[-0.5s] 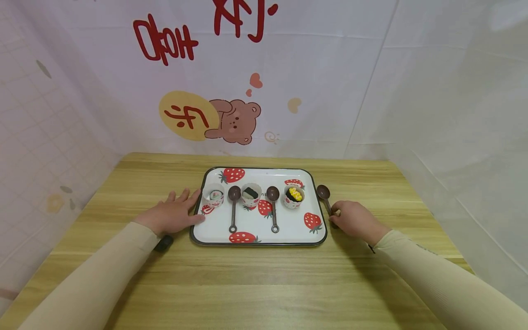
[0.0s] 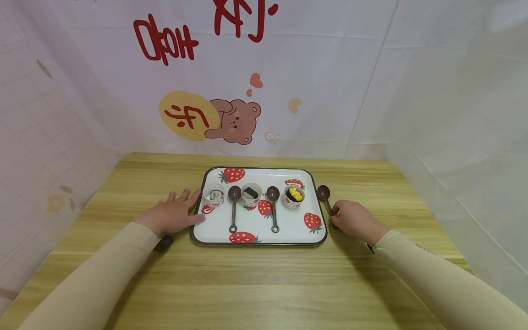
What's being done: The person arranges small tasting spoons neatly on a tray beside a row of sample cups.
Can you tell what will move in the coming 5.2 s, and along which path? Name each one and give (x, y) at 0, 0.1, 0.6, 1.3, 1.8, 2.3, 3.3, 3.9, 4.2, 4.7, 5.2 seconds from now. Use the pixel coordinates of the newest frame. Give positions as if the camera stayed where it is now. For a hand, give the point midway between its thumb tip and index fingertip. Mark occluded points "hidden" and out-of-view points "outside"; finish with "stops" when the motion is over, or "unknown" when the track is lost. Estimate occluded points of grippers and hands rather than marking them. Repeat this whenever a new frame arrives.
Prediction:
small brown spoon: (327, 203) (327, 203) (327, 203) (324, 194) (321, 195) (319, 196) (316, 199) (312, 202) stops
right hand: (334, 220) (334, 220) (335, 220) (331, 214) (328, 215) (326, 216) (322, 220) (318, 222) stops

